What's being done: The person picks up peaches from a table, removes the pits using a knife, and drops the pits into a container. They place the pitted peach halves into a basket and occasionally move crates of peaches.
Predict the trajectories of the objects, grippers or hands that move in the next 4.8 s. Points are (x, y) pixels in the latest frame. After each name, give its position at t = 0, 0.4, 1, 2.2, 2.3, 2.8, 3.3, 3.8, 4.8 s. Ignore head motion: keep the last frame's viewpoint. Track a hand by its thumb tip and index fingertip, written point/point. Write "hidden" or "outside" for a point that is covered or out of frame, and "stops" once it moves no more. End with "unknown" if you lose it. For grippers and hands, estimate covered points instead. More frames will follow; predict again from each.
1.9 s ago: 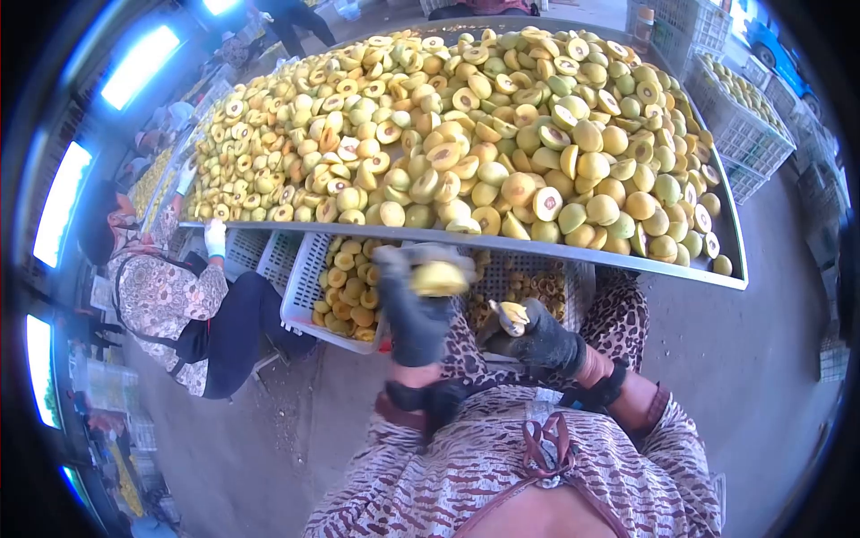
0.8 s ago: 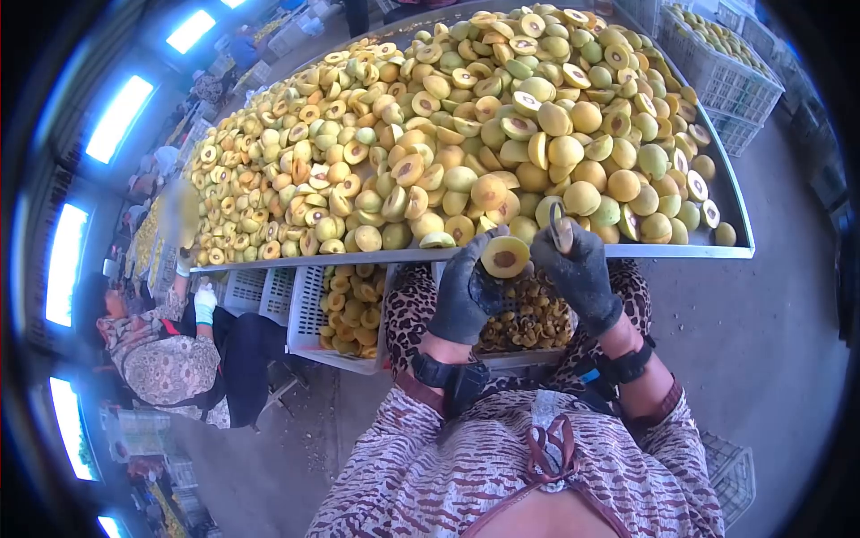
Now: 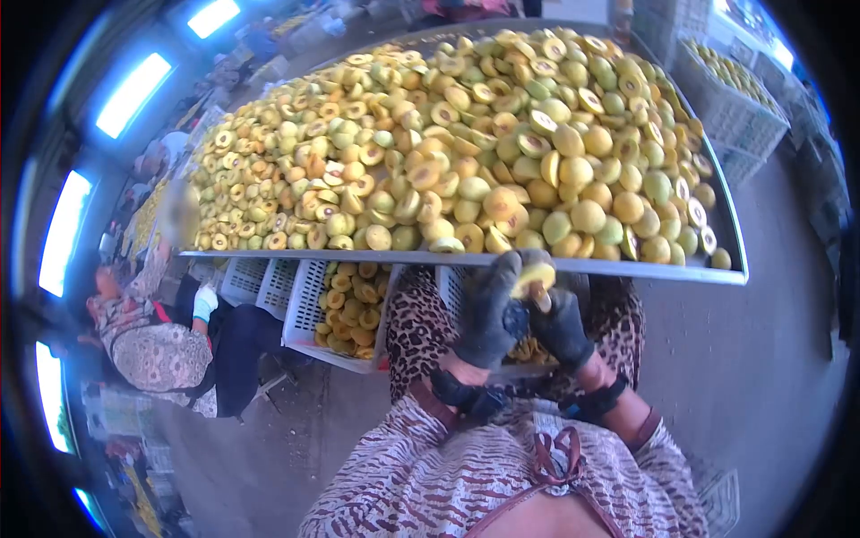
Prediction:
pitting knife: (540, 296) (524, 295) (500, 294) (500, 230) (505, 229) (530, 252) hidden hidden (515, 260)
yellow peach half: hidden hidden hidden (475, 214) (481, 211) (536, 220) hidden hidden hidden
left hand: (524, 275)/(534, 263) (516, 282)/(532, 292) (382, 188)/(366, 176) (464, 214)/(461, 188) (473, 206)/(470, 182) (503, 184)/(529, 199) (646, 250)/(629, 252) (375, 235)/(369, 225) (459, 231)/(495, 217)
right hand: (520, 304)/(525, 304) (511, 355)/(500, 328) (483, 318)/(487, 321) (487, 249)/(487, 252) (492, 244)/(492, 247) (510, 265)/(507, 264) (556, 312)/(548, 278) (537, 333)/(544, 330) (496, 274)/(499, 267)

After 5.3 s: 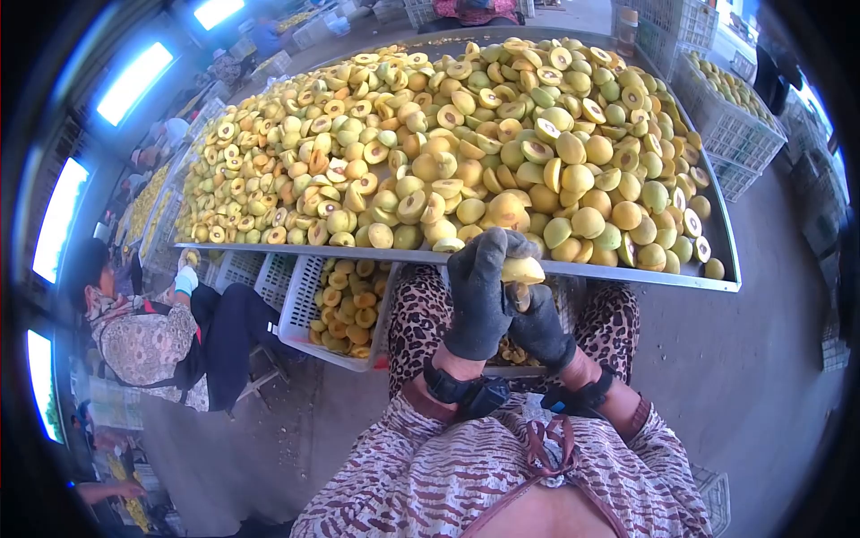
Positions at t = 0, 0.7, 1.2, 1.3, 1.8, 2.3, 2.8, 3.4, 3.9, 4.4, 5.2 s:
pitting knife: (520, 295) (486, 331) (525, 307) (530, 304) (503, 275) (510, 278) (509, 271) (509, 276) (505, 275) (500, 296) (529, 324)
yellow peach half: (521, 272) (403, 288) hidden hidden hidden hidden hidden hidden hidden hidden hidden
yellow peach half: hidden hidden (502, 190) (485, 200) (490, 255) (500, 255) (499, 247) (500, 251) (495, 248) (498, 266) hidden
left hand: (507, 243)/(524, 250) (367, 255)/(395, 269) (513, 197)/(512, 173) (470, 189)/(492, 182) (456, 232)/(495, 233) (470, 230)/(500, 237) (509, 239)/(481, 217) (490, 231)/(487, 223) (480, 223)/(490, 222) (473, 239)/(487, 240) (367, 242)/(359, 242)
right hand: (492, 304)/(488, 290) (464, 359)/(464, 356) (522, 327)/(525, 329) (511, 323)/(515, 329) (490, 291)/(493, 291) (495, 289)/(497, 283) (484, 289)/(487, 271) (493, 296)/(491, 277) (480, 289)/(483, 273) (478, 315)/(479, 311) (512, 345)/(520, 337)

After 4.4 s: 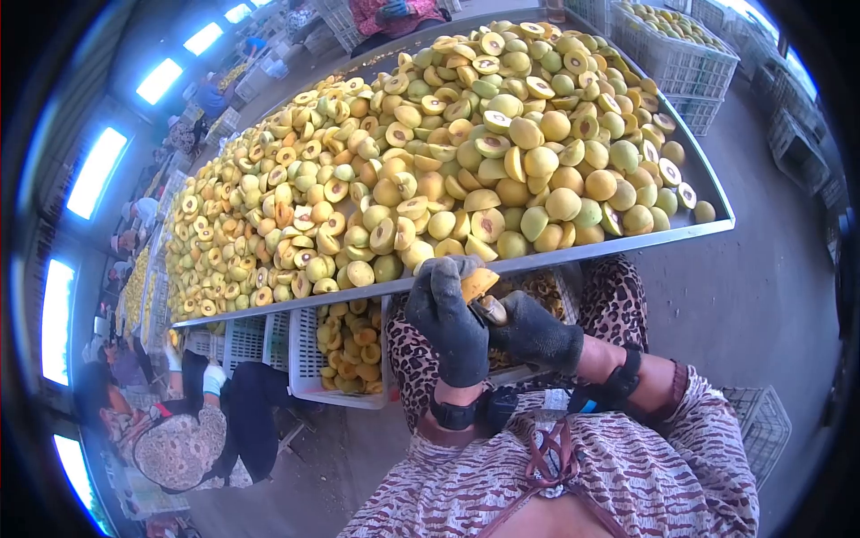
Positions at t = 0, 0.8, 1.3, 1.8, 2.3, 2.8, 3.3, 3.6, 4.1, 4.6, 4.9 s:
pitting knife: (490, 308) (530, 322) (552, 281) (500, 251) (501, 285) (493, 315) (466, 325) (475, 328) (519, 301) (555, 277) (506, 269)
yellow peach half: (488, 225) (488, 225) (477, 199) (479, 248) (488, 265) (493, 284) (458, 301) (478, 300) hidden hidden hidden
yellow peach half: hidden hidden hidden hidden hidden hidden hidden hidden hidden (491, 220) (489, 258)
left hand: (443, 264)/(460, 258) (347, 285)/(340, 286) (483, 193)/(482, 187) (457, 245)/(470, 225) (468, 250)/(481, 246) (469, 266)/(476, 271) (407, 283)/(451, 286) (444, 282)/(462, 283) (320, 309)/(321, 304) (509, 224)/(497, 206) (450, 237)/(492, 233)
right hand: (472, 333)/(473, 329) (519, 347)/(525, 337) (551, 295)/(546, 293) (500, 267)/(508, 274) (500, 291)/(496, 288) (487, 322)/(468, 327) (470, 332)/(473, 356) (480, 327)/(483, 356) (527, 344)/(539, 332) (551, 295)/(551, 298) (508, 286)/(509, 282)

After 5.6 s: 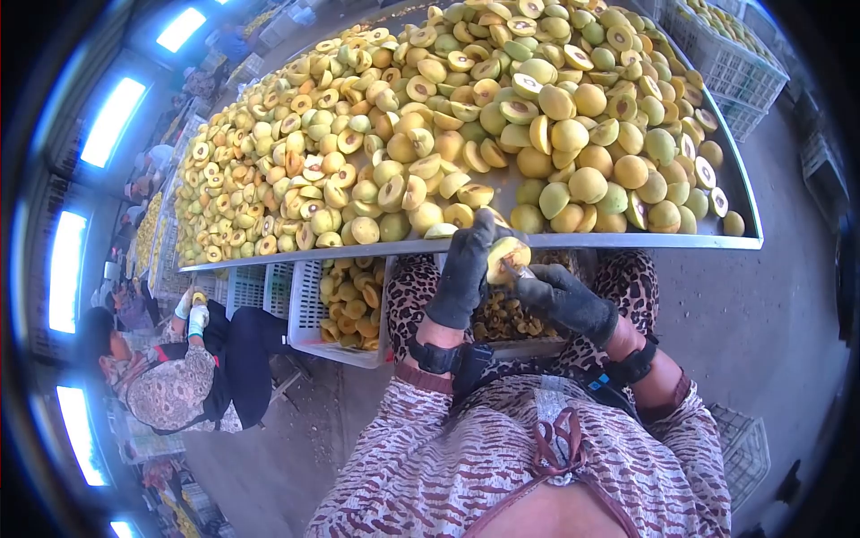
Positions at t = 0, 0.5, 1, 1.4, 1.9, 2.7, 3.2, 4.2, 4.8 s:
pitting knife: (521, 273) (501, 307) (520, 293) (570, 259) (586, 228) (534, 256) (528, 272) (553, 294) (536, 229)
yellow peach half: (507, 260) (495, 279) hidden hidden hidden hidden hidden hidden hidden
yellow peach half: hidden hidden hidden hidden (512, 174) (518, 237) (524, 245) hidden hidden
yellow peach half: hidden hidden hidden hidden hidden (495, 168) (495, 168) hidden (511, 255)
left hand: (492, 217)/(516, 240) (448, 224)/(500, 255) (418, 175)/(406, 165) (510, 182)/(500, 161) (520, 181)/(514, 159) (524, 241)/(515, 211) (503, 217)/(525, 226) (502, 189)/(488, 163) (480, 242)/(511, 231)
right hand: (515, 286)/(505, 297) (494, 325)/(486, 324) (521, 304)/(533, 305) (564, 274)/(563, 275) (571, 245)/(568, 252) (528, 276)/(528, 261) (507, 289)/(502, 273) (538, 316)/(542, 316) (524, 241)/(528, 227)

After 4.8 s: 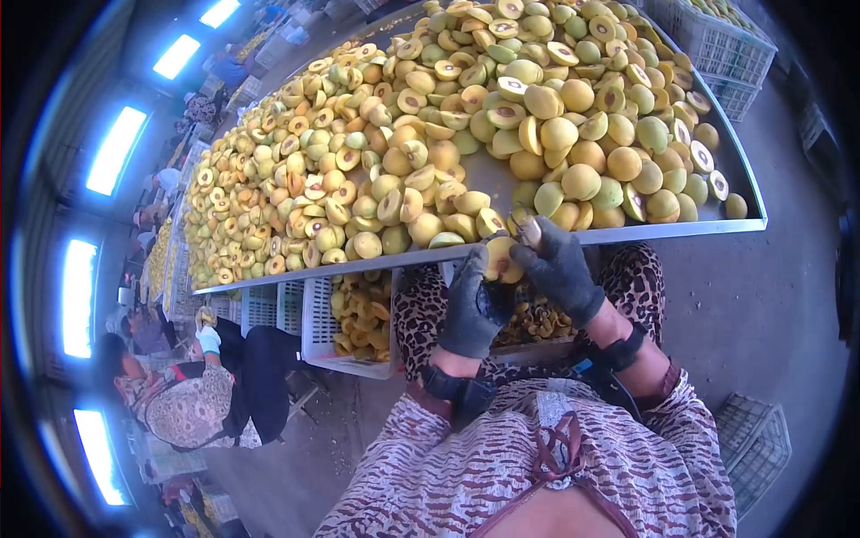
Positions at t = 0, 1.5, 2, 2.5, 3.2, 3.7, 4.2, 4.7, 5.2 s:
pitting knife: (528, 231) (565, 306) (519, 223) (514, 255) (535, 290) (488, 342) (561, 312) (524, 252) (493, 259)
yellow peach half: hidden hidden (495, 207) (497, 233) (496, 293) (387, 302) hidden hidden hidden
yellow peach half: hidden hidden hidden hidden hidden hidden hidden (466, 197) (477, 254)
left hand: (473, 249)/(505, 235) (518, 110)/(499, 102) (472, 200)/(484, 188) (473, 212)/(496, 212) (496, 278)/(500, 260) (347, 277)/(389, 285) (520, 158)/(522, 132) (441, 199)/(455, 172) (435, 225)/(481, 228)
right hand: (517, 244)/(520, 230) (559, 310)/(566, 314) (510, 245)/(513, 246) (503, 268)/(500, 258) (513, 326)/(492, 294) (480, 372)/(480, 366) (552, 319)/(566, 321) (528, 279)/(530, 271) (498, 276)/(509, 277)

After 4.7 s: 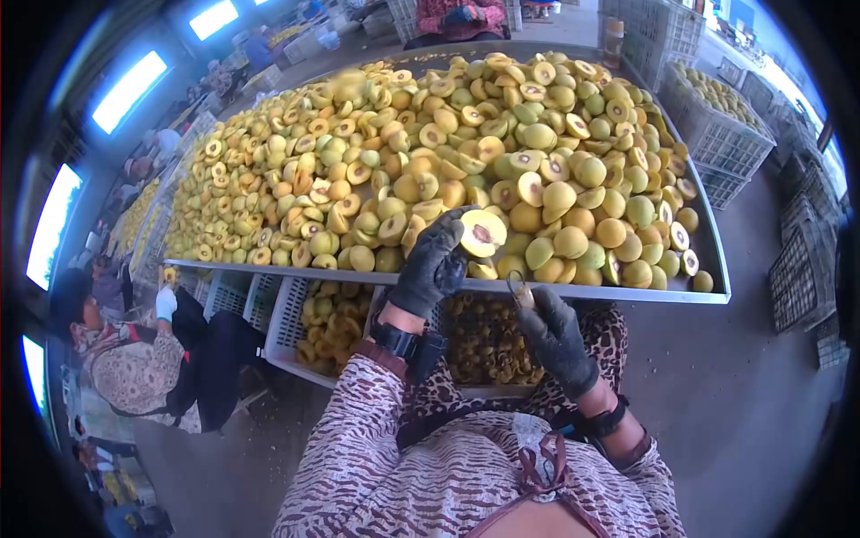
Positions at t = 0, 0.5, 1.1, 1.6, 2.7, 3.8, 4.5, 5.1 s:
pitting knife: (520, 289) (488, 292) (489, 307) (527, 306) (509, 357) (533, 303) (498, 342) (511, 278)
yellow peach half: (481, 233) (476, 285) (486, 289) (528, 285) hidden hidden hidden hidden
yellow peach half: hidden hidden hidden hidden hidden (526, 289) (371, 295) hidden
left hand: (461, 228)/(474, 209) (446, 251)/(482, 263) (454, 257)/(483, 272) (491, 247)/(525, 262) (502, 227)/(507, 209) (504, 273)/(522, 259) (342, 273)/(370, 267) (466, 291)/(465, 262)
right hand: (520, 313)/(521, 307) (491, 307)/(498, 311) (486, 310)/(474, 313) (524, 316)/(512, 307) (507, 359)/(515, 366) (528, 316)/(527, 307) (501, 352)/(505, 359) (508, 292)/(496, 305)

